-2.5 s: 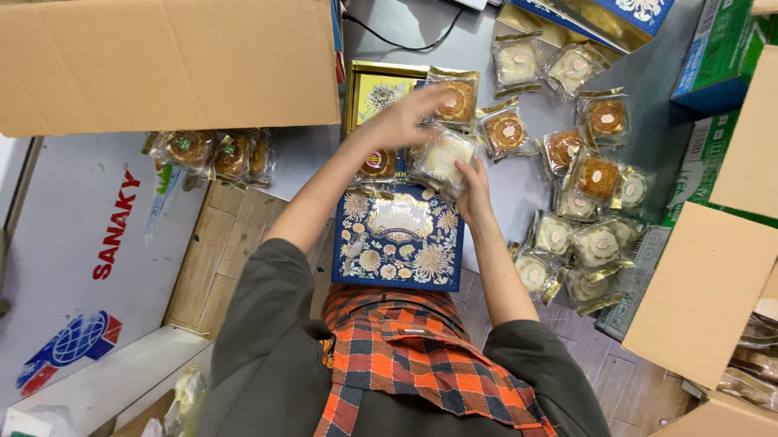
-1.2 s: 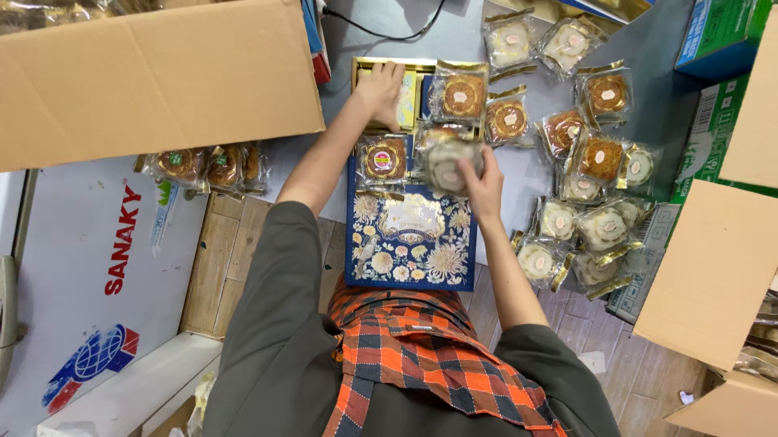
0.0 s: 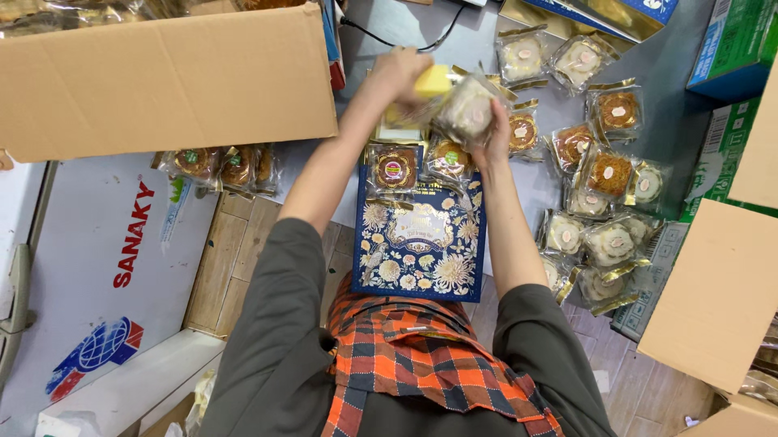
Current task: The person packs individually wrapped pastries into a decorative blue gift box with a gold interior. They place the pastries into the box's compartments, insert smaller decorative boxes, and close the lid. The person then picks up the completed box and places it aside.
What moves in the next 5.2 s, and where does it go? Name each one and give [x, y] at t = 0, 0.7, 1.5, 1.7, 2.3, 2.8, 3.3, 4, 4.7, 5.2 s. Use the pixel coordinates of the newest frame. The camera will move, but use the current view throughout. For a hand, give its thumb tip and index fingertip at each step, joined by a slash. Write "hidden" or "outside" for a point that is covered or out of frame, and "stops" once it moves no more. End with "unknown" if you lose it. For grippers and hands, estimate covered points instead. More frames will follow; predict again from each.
wrapped white mooncake: [469, 109] [503, 235] [514, 271] [516, 274] [545, 299] [573, 275] [524, 288] hidden hidden hidden
small yellow chrysanthemum box: [425, 92] [524, 213] [547, 255] [519, 252] [500, 295] [490, 301] [501, 322] [503, 315] [505, 329] [507, 301]
left hand: [414, 107]/[427, 65] [489, 221]/[515, 175] [504, 266]/[508, 230] [490, 271]/[492, 230] [462, 286]/[466, 248] [472, 293]/[464, 258] [485, 305]/[478, 271] [481, 276]/[473, 269] [502, 280]/[503, 270] [488, 271]/[490, 253]
right hand: [494, 103]/[482, 91] [514, 240]/[517, 216] [544, 288]/[540, 251] [535, 281]/[527, 251] [536, 324]/[545, 297] [576, 260]/[584, 251] [523, 299]/[521, 264] [508, 303]/[533, 250] [503, 301]/[540, 243] [519, 267]/[538, 235]

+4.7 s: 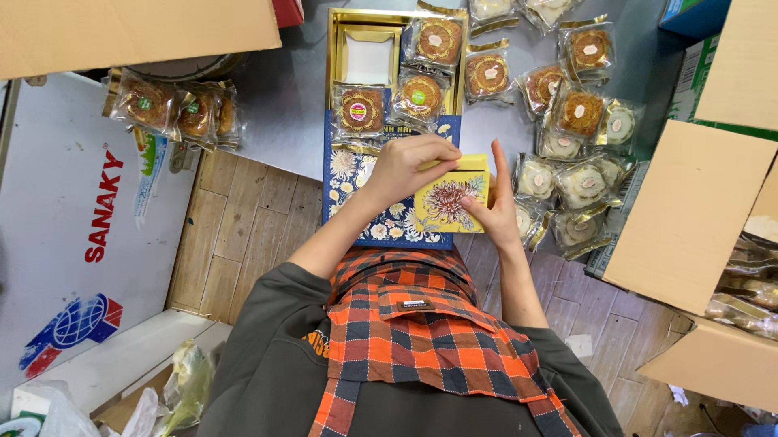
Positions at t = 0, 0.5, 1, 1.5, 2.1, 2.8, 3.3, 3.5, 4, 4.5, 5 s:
small yellow chrysanthemum box: [452, 197] [457, 179] [394, 40] [366, 33] [364, 36] stops
wrapped brown mooncake with pale label: [435, 41] [435, 41] [435, 41] [435, 41] [435, 41] [446, 23] [469, 40] [466, 95] [469, 80] [468, 91] [468, 91]
wrapped brown mooncake with green label: [418, 97] [418, 97] [418, 97] [418, 97] [418, 97] [418, 94] [422, 116] [421, 125] stops
left hand: [454, 164]/[455, 154] [443, 161]/[445, 144] [390, 95]/outside [359, 70]/[387, 8] [373, 72]/[381, 19] [407, 123]/[425, 60] [423, 124]/[419, 76] [409, 71]/[417, 17] [414, 78]/[427, 19] [421, 79]/[434, 2] [427, 72]/[430, 13]
right hand: [460, 198]/[497, 141] [478, 172]/[497, 138] [440, 107]/[462, 72] [459, 149]/[470, 129] [433, 145]/[439, 130] [429, 16]/outside [453, 34]/[482, 1] [477, 79]/[477, 65] [489, 68]/[468, 57] [488, 85]/[471, 72] [488, 87]/[472, 77]

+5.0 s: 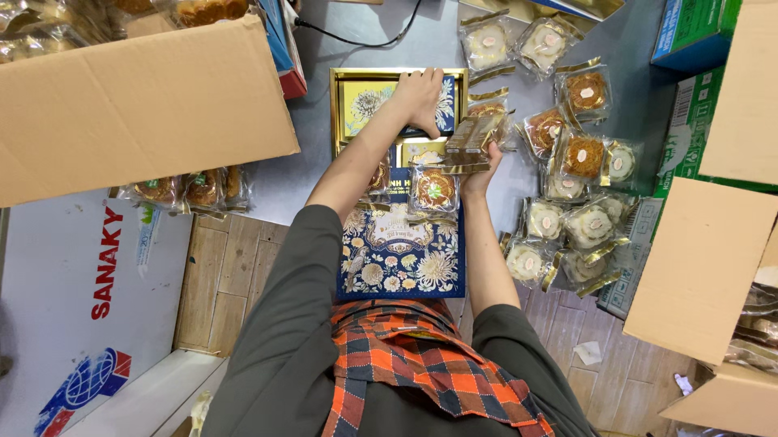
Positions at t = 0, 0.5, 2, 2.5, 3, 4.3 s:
wrapped brown mooncake with pale label: [474, 138] [469, 142] [478, 129] [465, 135] [459, 155] [501, 115]
small blue chrysanthemum box: [435, 106] [427, 113] [417, 133] [409, 139] [408, 153] [434, 133]
left hand: [434, 135]/[434, 79] [455, 120]/[440, 84] [471, 94]/[472, 80] [427, 59]/[415, 60] [446, 123]/[429, 101] [436, 134]/[434, 93]
right hand: [496, 144]/[479, 133] [492, 145]/[474, 134] [485, 136]/[499, 107] [477, 143]/[504, 91] [477, 165]/[481, 121] [507, 117]/[538, 100]

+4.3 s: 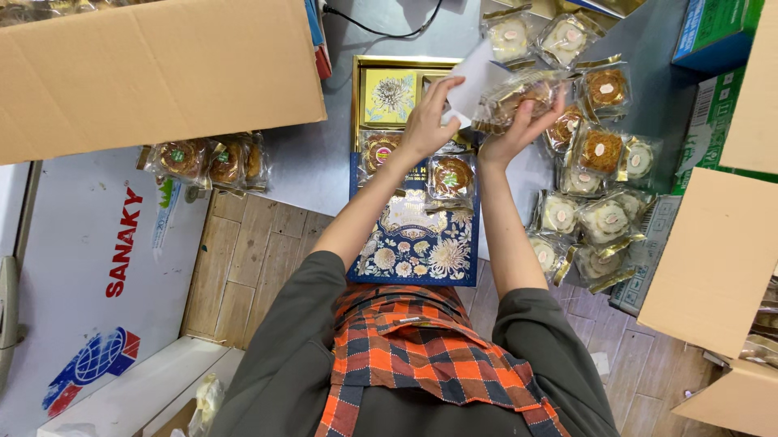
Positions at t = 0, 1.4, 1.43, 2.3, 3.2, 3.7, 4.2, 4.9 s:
wrapped brown mooncake with pale label: [523, 102] [472, 115] [471, 114] hidden hidden hidden hidden hidden
small blue chrysanthemum box: [459, 112] [427, 170] [428, 170] [466, 158] [483, 167] [487, 179] [501, 176] [524, 167]
wrapped brown mooncake with green label: [451, 178] [451, 178] [451, 178] [451, 178] [451, 178] [451, 178] [451, 178] [455, 201]
left hand: [458, 119]/[458, 77] [437, 147]/[439, 89] [438, 147]/[441, 91] [455, 131]/[459, 80] [481, 133]/[493, 117] [489, 143]/[499, 129] [484, 154]/[489, 128] [455, 220]/[468, 182]
right hand: [530, 101]/[561, 86] [467, 145]/[460, 104] [467, 142]/[459, 104] [471, 166]/[518, 114] [507, 154]/[538, 108] [513, 162]/[530, 123] [535, 158]/[538, 141] [557, 167]/[561, 156]

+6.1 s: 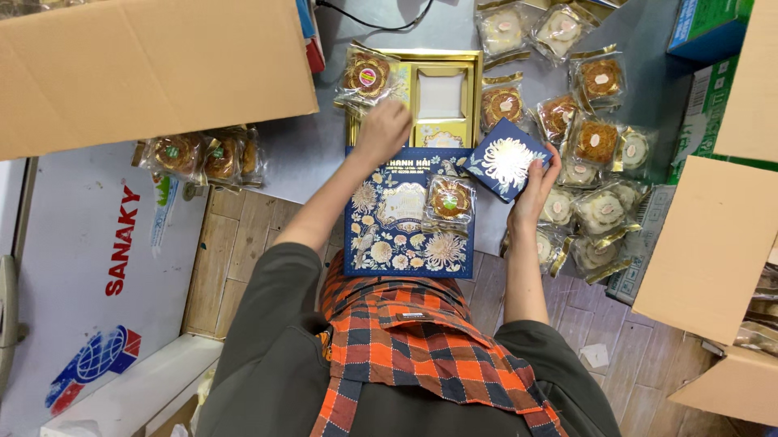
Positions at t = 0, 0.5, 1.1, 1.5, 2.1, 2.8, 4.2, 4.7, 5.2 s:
small blue chrysanthemum box: [507, 160] [517, 173] [510, 135] stops
wrapped brown mooncake with pink and yellow label: [368, 76] [349, 54] stops
gift box base with gold compartments: [412, 117] [412, 117] [412, 117] [411, 114] [413, 119] [412, 116] [408, 89] stops
left hand: [411, 124]/[405, 117] [393, 145]/[388, 140] [345, 158]/[344, 147] [347, 157]/[344, 147] [352, 161]/[345, 157] [349, 160]/[345, 150] [343, 141]/[338, 146] [346, 142]/[340, 132] [344, 141]/[340, 131]
right hand: [539, 159]/[548, 143] [545, 183]/[546, 183] [489, 176]/[482, 164] [485, 150]/[475, 138] [475, 167]/[478, 145] [469, 167]/[476, 152] [465, 170]/[472, 132] [465, 159]/[472, 145] [464, 160]/[471, 140]

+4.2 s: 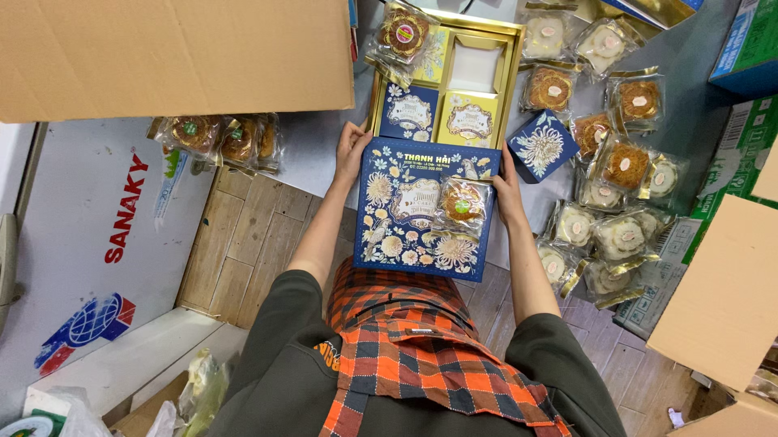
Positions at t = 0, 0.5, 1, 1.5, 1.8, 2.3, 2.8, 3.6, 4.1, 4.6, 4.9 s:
small blue box with ornate white label: [410, 113] [410, 113] [410, 113] [410, 113] [425, 116] [423, 112] [424, 108] [430, 92] [506, 118] [521, 213] [531, 226]
left hand: [368, 133]/[363, 137] [372, 134]/[367, 123] [370, 133]/[366, 122] [410, 138]/[432, 93] [409, 143]/[432, 82] [418, 142]/[428, 79] [418, 145]/[446, 86] [415, 131]/[432, 74] [471, 147]/[451, 93] [468, 206]/[481, 174] [482, 174]/[488, 158]
right hand: [490, 177]/[502, 139] [490, 165]/[499, 151] [490, 167]/[499, 147] [474, 145]/[475, 128] [442, 130]/[439, 109] [429, 139]/[437, 116] [438, 136]/[441, 114] [442, 120]/[437, 117] [466, 162]/[494, 134] [491, 225]/[500, 210] [518, 233]/[506, 209]

